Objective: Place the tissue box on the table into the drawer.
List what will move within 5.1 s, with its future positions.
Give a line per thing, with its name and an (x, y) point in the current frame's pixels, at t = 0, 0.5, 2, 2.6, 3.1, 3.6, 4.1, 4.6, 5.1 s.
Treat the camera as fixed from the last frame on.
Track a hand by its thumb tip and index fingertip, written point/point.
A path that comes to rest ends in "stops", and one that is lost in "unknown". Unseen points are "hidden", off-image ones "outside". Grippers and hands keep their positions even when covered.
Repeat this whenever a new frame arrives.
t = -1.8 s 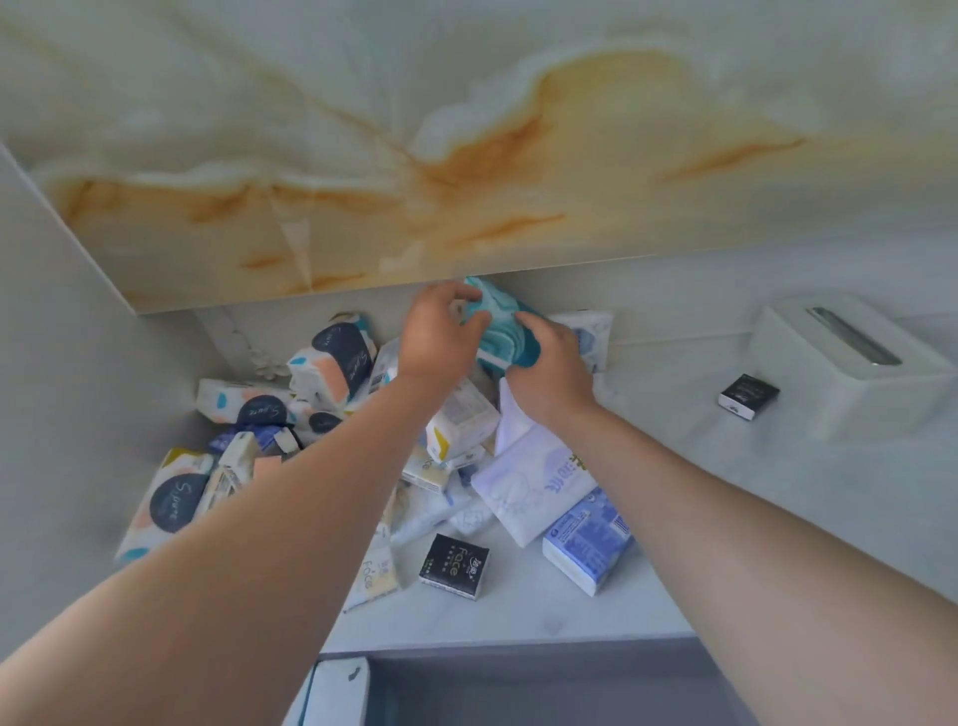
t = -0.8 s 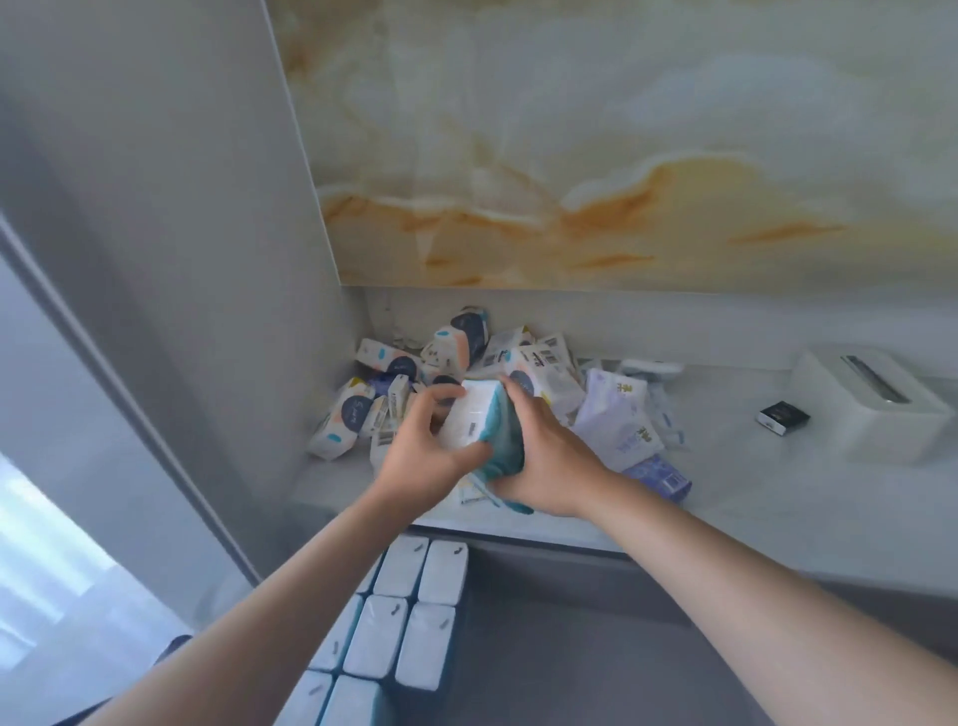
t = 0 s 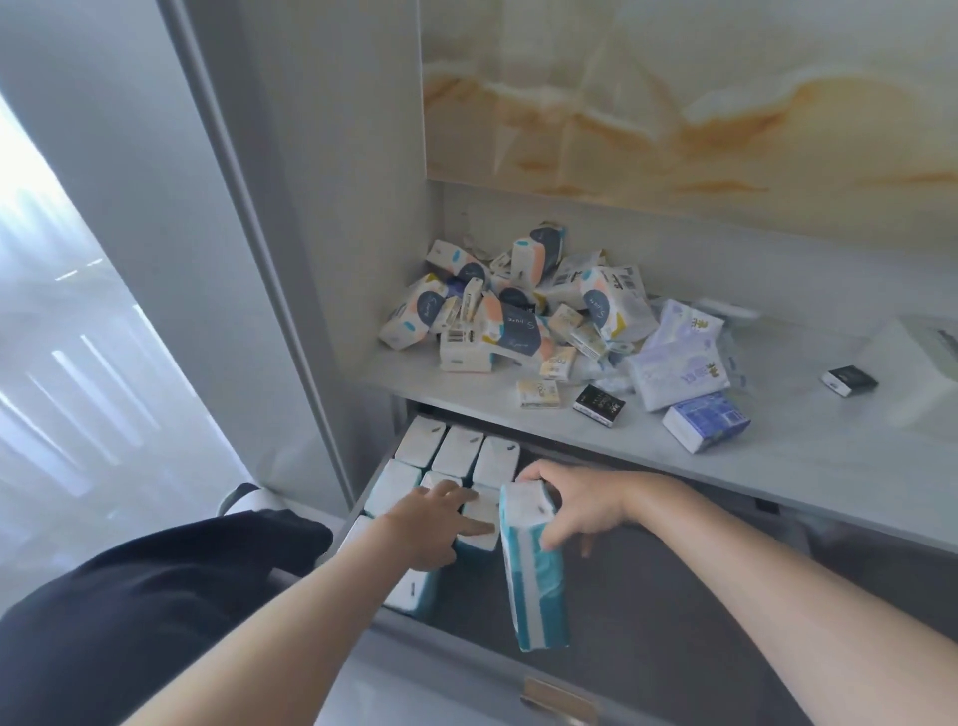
teal and white tissue pack: (533, 566) (467, 583) stops
white and navy tissue pack: (513, 329) (513, 329) (501, 327) (511, 357) (551, 515) (546, 507) (534, 494) (538, 484) (538, 480)
left hand: (447, 543)/(493, 521) (447, 517)/(476, 505) (487, 309)/(465, 303) (483, 374)/(477, 343) (486, 505)/(496, 470) (486, 603)/(488, 559) (519, 570)/(509, 540) (518, 507)/(528, 473) (493, 398)/(498, 390)
right hand: (548, 546)/(522, 488) (469, 628)/(474, 537) (532, 369)/(520, 325) (532, 373)/(554, 335) (573, 531)/(569, 490) (554, 529)/(561, 494) (550, 517)/(546, 486) (543, 517)/(543, 500) (527, 453)/(520, 447)

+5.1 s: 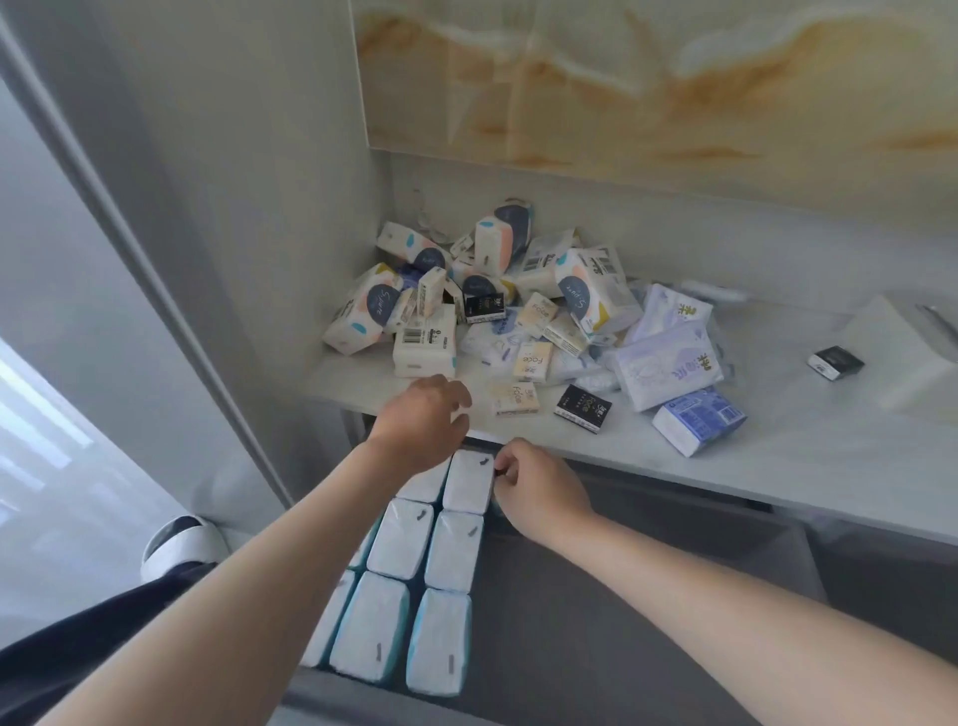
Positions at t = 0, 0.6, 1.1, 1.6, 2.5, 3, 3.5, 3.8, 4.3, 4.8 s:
white and navy tissue pack: (425, 343) (426, 353) (457, 360) (546, 550) (508, 527) stops
white and navy tissue pack: (365, 308) (365, 308) (365, 308) (365, 308) (365, 308) (364, 315) (365, 312) (370, 316) (482, 413) (547, 560)
left hand: (463, 410)/(468, 399) (433, 389)/(417, 332) (466, 381)/(441, 340) (511, 516)/(507, 487) (491, 527)/(497, 465) (374, 364)/(371, 332) (408, 357)/(374, 337) (376, 336)/(350, 334) (450, 412)/(464, 410) (525, 560)/(532, 500)
right hand: (506, 474)/(498, 466) (459, 384)/(440, 330) (461, 387)/(462, 343) (550, 555)/(545, 507) (507, 553)/(515, 493) (434, 386)/(420, 362) (394, 352)/(365, 320) (424, 356)/(399, 318) (510, 431)/(502, 366) (564, 549)/(560, 518)

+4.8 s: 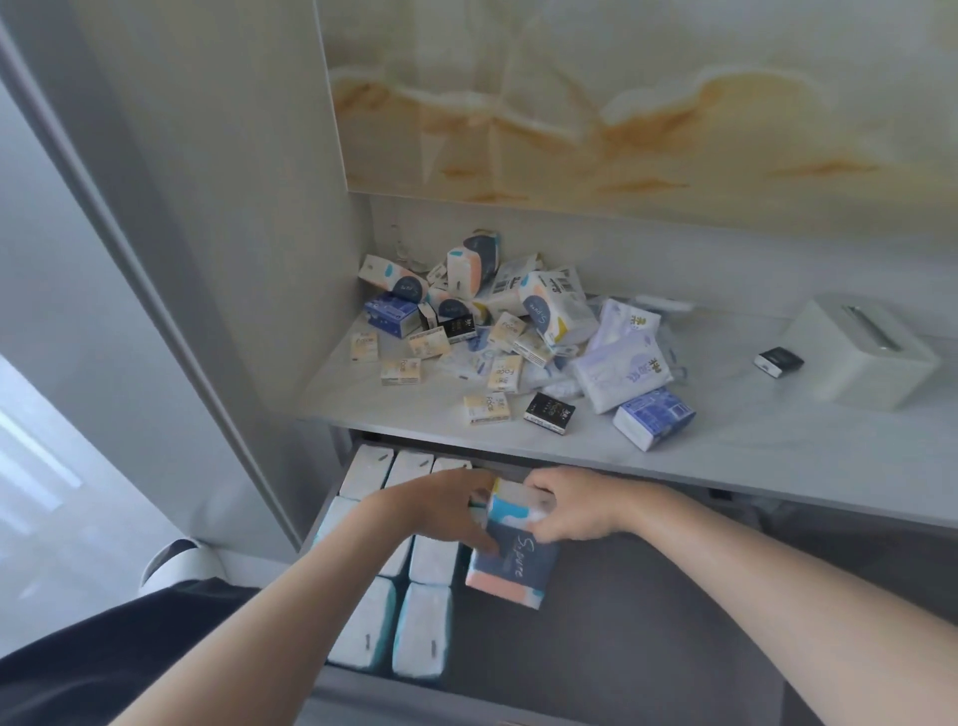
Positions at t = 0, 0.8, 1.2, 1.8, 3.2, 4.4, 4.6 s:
white and navy tissue pack: (515, 545) (480, 560) (489, 559) stops
white and navy tissue pack: (473, 262) (473, 262) (473, 262) (470, 256) (468, 353) (506, 606) (489, 605)
white and navy tissue pack: (394, 278) (394, 278) (394, 278) (387, 272) (401, 353) (378, 515) (344, 522)
left hand: (497, 548)/(504, 496) (463, 558)/(476, 486) (464, 496)/(470, 461) (410, 302)/(408, 281) (385, 387)/(378, 352) (492, 604)/(496, 535) (446, 527)/(450, 485)
right hand: (531, 535)/(528, 510) (486, 584)/(488, 518) (482, 531)/(480, 498) (491, 305)/(453, 269) (485, 364)/(471, 330) (511, 614)/(515, 565) (485, 629)/(506, 580)

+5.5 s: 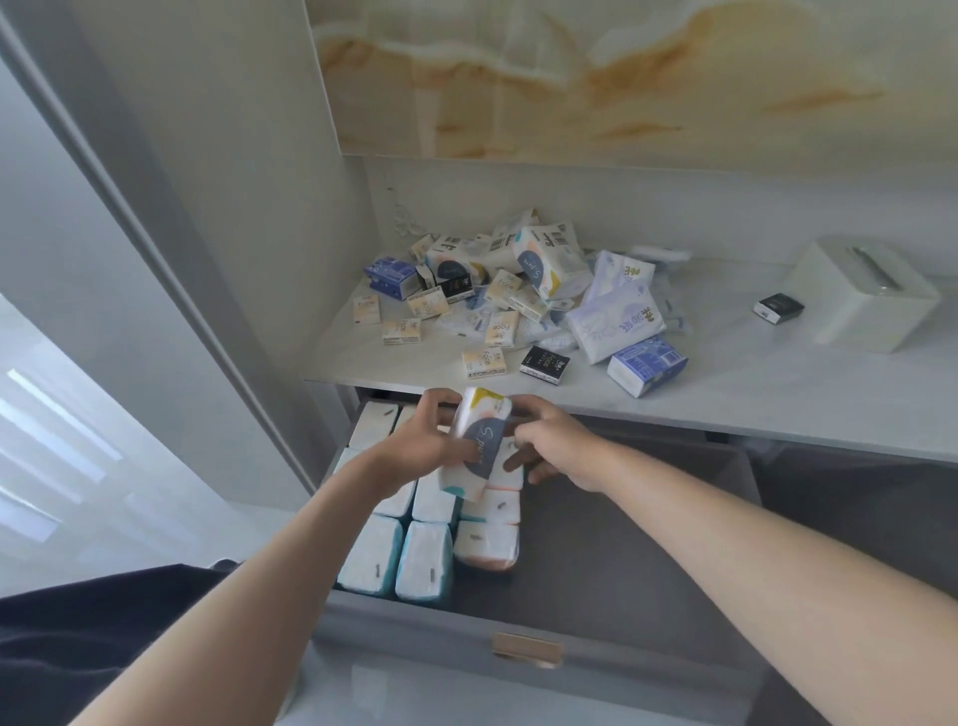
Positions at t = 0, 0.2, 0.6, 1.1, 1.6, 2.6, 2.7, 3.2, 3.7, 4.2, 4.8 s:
white and navy tissue pack: (476, 442) (509, 464) (544, 541) (504, 566) (457, 567) (458, 574) stops
white and navy tissue pack: (457, 262) (457, 262) (457, 262) (457, 262) (457, 262) (457, 262) (457, 262) (457, 262) (451, 252) (446, 251) (391, 236)
white and navy tissue pack: (500, 245) (500, 245) (500, 245) (500, 245) (500, 245) (500, 245) (500, 245) (500, 245) (477, 244) (487, 244) (434, 249)
left hand: (478, 455)/(462, 404) (511, 484)/(490, 435) (471, 539)/(492, 529) (453, 534)/(471, 527) (456, 510)/(485, 495) (461, 566)/(454, 452) (461, 555)/(455, 450) (463, 368)/(464, 346) (445, 276)/(447, 253) (455, 280)/(450, 245) (387, 249)/(370, 226)
right hand: (519, 437)/(500, 408) (515, 397)/(507, 437) (559, 527)/(543, 509) (480, 563)/(514, 538) (474, 575)/(474, 564) (461, 585)/(487, 472) (464, 581)/(486, 473) (487, 374)/(484, 360) (502, 260)/(489, 234) (500, 261)/(494, 230) (431, 264)/(438, 233)

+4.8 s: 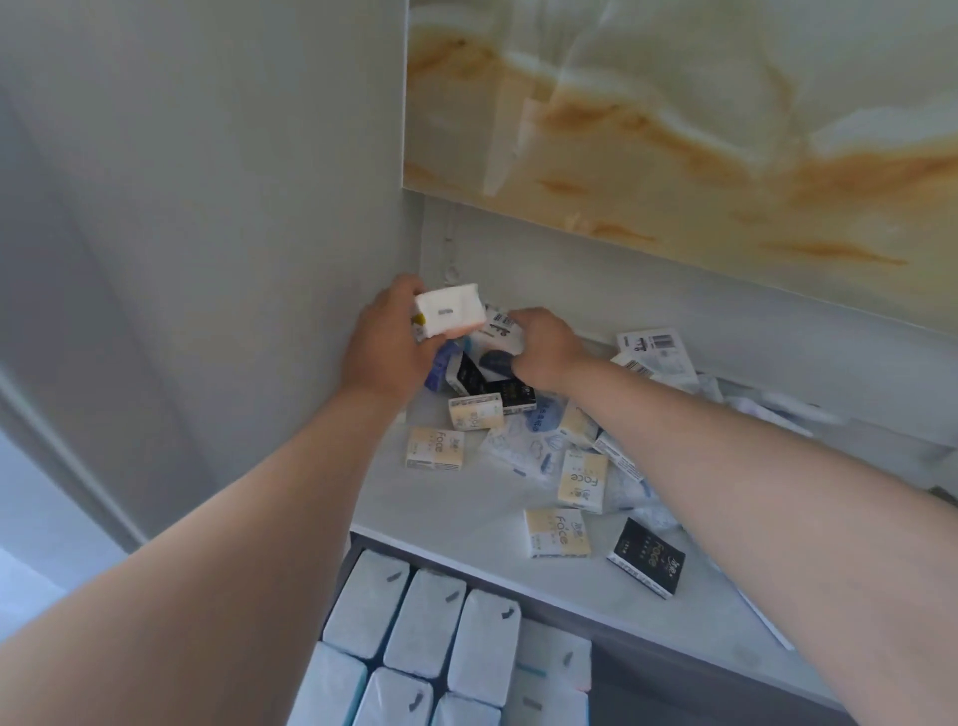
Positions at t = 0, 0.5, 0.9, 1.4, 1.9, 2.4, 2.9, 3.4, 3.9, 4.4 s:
white and navy tissue pack: (448, 313) (456, 297) (484, 319) (448, 693) outside outside outside outside outside outside
white and navy tissue pack: (498, 338) (496, 334) (536, 359) outside outside outside outside outside outside outside
left hand: (442, 335)/(425, 299) (440, 315)/(434, 268) (482, 348)/(458, 299) (448, 624)/(418, 613) outside/(548, 639) outside outside outside outside outside/(470, 640)
right hand: (491, 359)/(505, 316) (507, 363)/(521, 319) (539, 402)/(558, 338) outside/(619, 687) outside outside outside outside outside outside

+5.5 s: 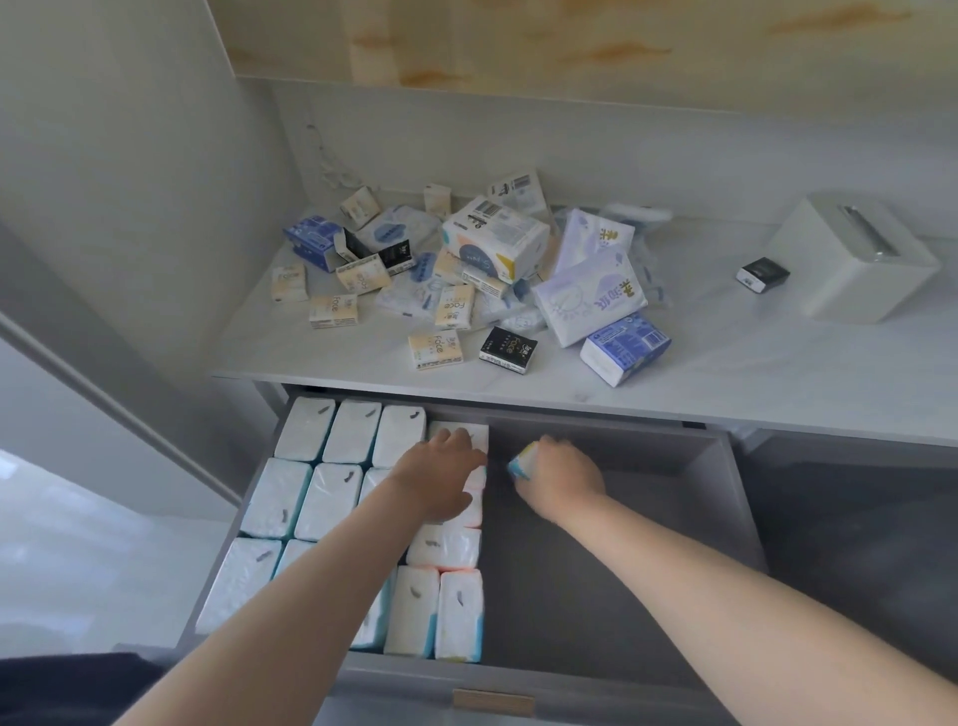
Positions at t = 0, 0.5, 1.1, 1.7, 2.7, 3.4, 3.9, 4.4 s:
white and navy tissue pack: (525, 463) (504, 460) stops
white and navy tissue pack: (495, 240) (495, 240) (495, 240) (497, 236) (458, 229) (475, 451) (464, 468) (464, 460)
white and navy tissue pack: (516, 193) (516, 193) (516, 193) (516, 193) (499, 188) (566, 442) (510, 555) (501, 522)
left hand: (469, 488)/(486, 449) (477, 488)/(503, 444) (494, 337)/(497, 328) (479, 263)/(498, 185) (467, 266)/(447, 171) (496, 487)/(483, 389) (474, 500)/(464, 405) (471, 491)/(465, 405)
right hand: (517, 476)/(542, 453) (504, 475)/(514, 450) (542, 337)/(526, 328) (492, 258)/(514, 198) (495, 244)/(525, 159) (612, 460)/(572, 385) (521, 593)/(491, 494) (482, 551)/(514, 496)

